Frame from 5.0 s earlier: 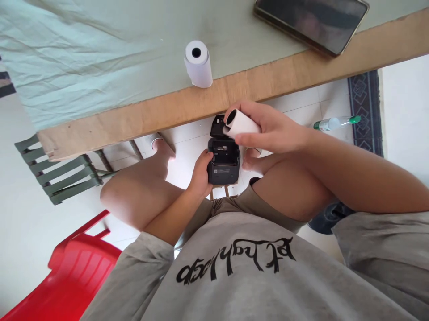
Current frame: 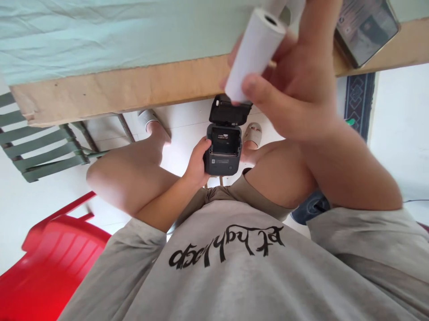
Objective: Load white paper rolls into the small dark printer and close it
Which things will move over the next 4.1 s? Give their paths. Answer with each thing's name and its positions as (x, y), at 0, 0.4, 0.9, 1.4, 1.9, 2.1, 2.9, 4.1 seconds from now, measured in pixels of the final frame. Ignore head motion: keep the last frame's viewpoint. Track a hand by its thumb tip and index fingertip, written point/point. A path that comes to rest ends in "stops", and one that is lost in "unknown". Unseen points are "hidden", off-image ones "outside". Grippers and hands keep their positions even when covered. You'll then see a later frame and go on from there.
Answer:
small dark portable printer: (224, 149) (223, 148) (229, 148) (228, 145) (235, 149) (234, 150) (219, 144) (232, 149)
thick white paper roll: (255, 55) (236, 137) (231, 136) (229, 144) (234, 152) (234, 165) (218, 159) (229, 163)
left hand: (212, 136)/(217, 141) (213, 136)/(216, 142) (224, 137)/(222, 137) (228, 143)/(222, 139) (237, 158)/(228, 141) (238, 158)/(227, 142) (212, 136)/(218, 133) (210, 127)/(222, 138)
right hand: (240, 97)/(256, 7) (233, 147)/(219, 132) (236, 135)/(234, 136) (228, 158)/(232, 158) (268, 119)/(257, 110) (263, 125)/(251, 122) (221, 145)/(221, 119) (235, 161)/(225, 125)

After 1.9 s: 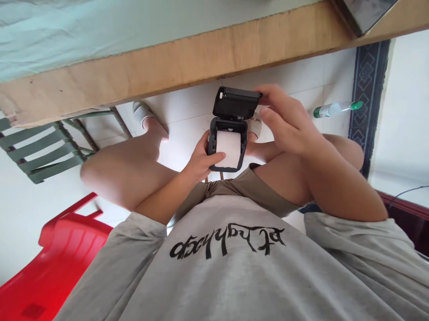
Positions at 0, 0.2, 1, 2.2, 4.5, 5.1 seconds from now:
small dark portable printer: (228, 142) (227, 142) (212, 137) (225, 142) (217, 144) (222, 144)
thick white paper roll: (229, 145) (229, 158) (213, 153) (224, 157) hidden hidden
left hand: (229, 151)/(221, 134) (230, 151)/(220, 134) (202, 129)/(210, 125) (201, 119)/(215, 131) (206, 130)/(216, 137) (210, 128)/(222, 136)
right hand: (259, 107)/(249, 98) (252, 114)/(243, 112) (212, 139)/(213, 110) (229, 154)/(216, 117) unknown

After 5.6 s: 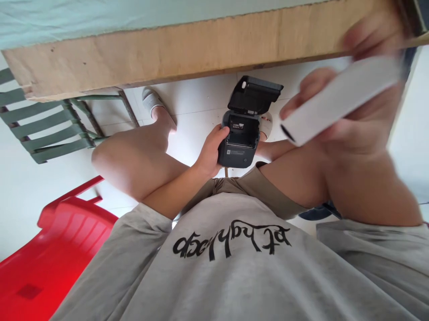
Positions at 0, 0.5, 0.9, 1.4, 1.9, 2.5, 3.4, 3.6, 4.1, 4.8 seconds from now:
thin white paper roll with wide black core: (339, 101) (250, 126) (249, 124) (239, 134) (244, 141) (246, 157) (239, 149) (238, 149) (240, 142) (241, 139)
left hand: (232, 120)/(238, 131) (228, 121)/(230, 129) (241, 129)/(233, 130) (231, 122)/(231, 128) (246, 144)/(234, 127) (249, 149)/(238, 127) (214, 111)/(231, 121) (212, 113)/(226, 122) (226, 117)/(231, 126) (235, 124)/(231, 130)
right hand: (303, 130)/(294, 73) (244, 140)/(241, 105) (247, 131)/(251, 122) (243, 139)/(243, 141) (276, 107)/(279, 94) (253, 130)/(251, 109) (245, 128)/(238, 106) (244, 141)/(233, 106) (253, 128)/(236, 116) (250, 136)/(245, 128)

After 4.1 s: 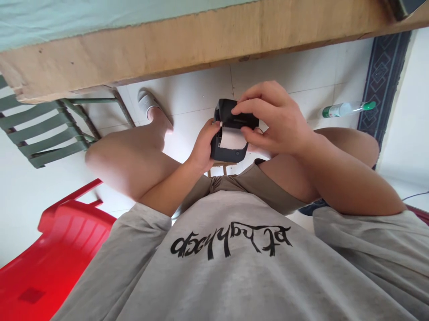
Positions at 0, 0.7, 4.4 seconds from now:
left hand: (217, 114)/(223, 122) (226, 120)/(224, 126) (218, 115)/(222, 126)
right hand: (243, 123)/(227, 112) (242, 132)/(239, 125) (237, 114)/(232, 112)

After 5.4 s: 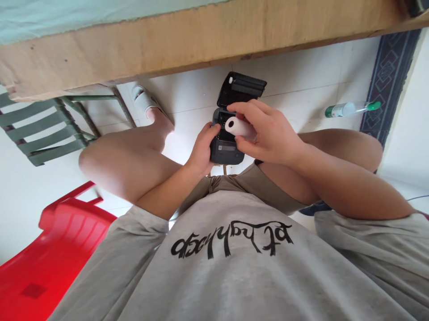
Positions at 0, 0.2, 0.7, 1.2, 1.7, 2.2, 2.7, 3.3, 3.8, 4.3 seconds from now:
small dark portable printer: (228, 137) (229, 136) (230, 136) (230, 134) (238, 135) (236, 136) (227, 130) (226, 127) (229, 133) (234, 136)
thick white paper roll: (240, 128) (238, 124) (236, 125) (231, 133) (239, 139) (235, 153) (228, 145) (228, 142) (228, 142) (235, 128)
left hand: (221, 119)/(221, 129) (222, 119)/(222, 127) (223, 119)/(222, 127) (219, 118)/(222, 125) (241, 143)/(230, 128) (234, 137)/(229, 125) (211, 111)/(222, 118) (197, 109)/(217, 115) (206, 113)/(218, 124) (219, 113)/(227, 127)
right hand: (240, 135)/(224, 110) (239, 130)/(225, 111) (239, 131)/(229, 120) (233, 138)/(236, 141) (271, 99)/(276, 97) (237, 134)/(236, 106) (229, 129)/(226, 102) (233, 128)/(227, 99) (233, 132)/(223, 105) (244, 123)/(239, 122)

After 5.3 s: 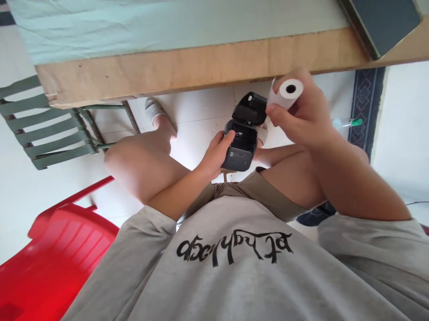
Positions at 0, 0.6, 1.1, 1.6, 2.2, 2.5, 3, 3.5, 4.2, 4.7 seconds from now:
thick white paper roll: hidden outside (235, 9) (235, 9) hidden hidden hidden hidden hidden hidden
thin white paper roll with wide black core: hidden hidden hidden hidden (249, 131) (247, 135) (255, 126) (260, 138) (261, 141) (258, 135)
left hand: (235, 124)/(234, 138) (233, 128)/(235, 137) (235, 126)/(238, 134) (235, 126)/(236, 135) (235, 124)/(236, 129) (238, 127)/(238, 132) (234, 120)/(235, 133) (232, 119)/(234, 133) (233, 120)/(234, 133) (227, 117)/(232, 128)

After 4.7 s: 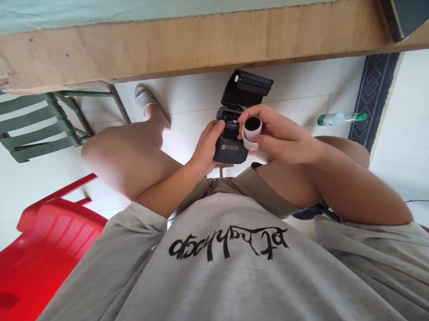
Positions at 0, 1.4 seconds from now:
right hand: (246, 135)/(234, 126) (241, 134)/(248, 130)

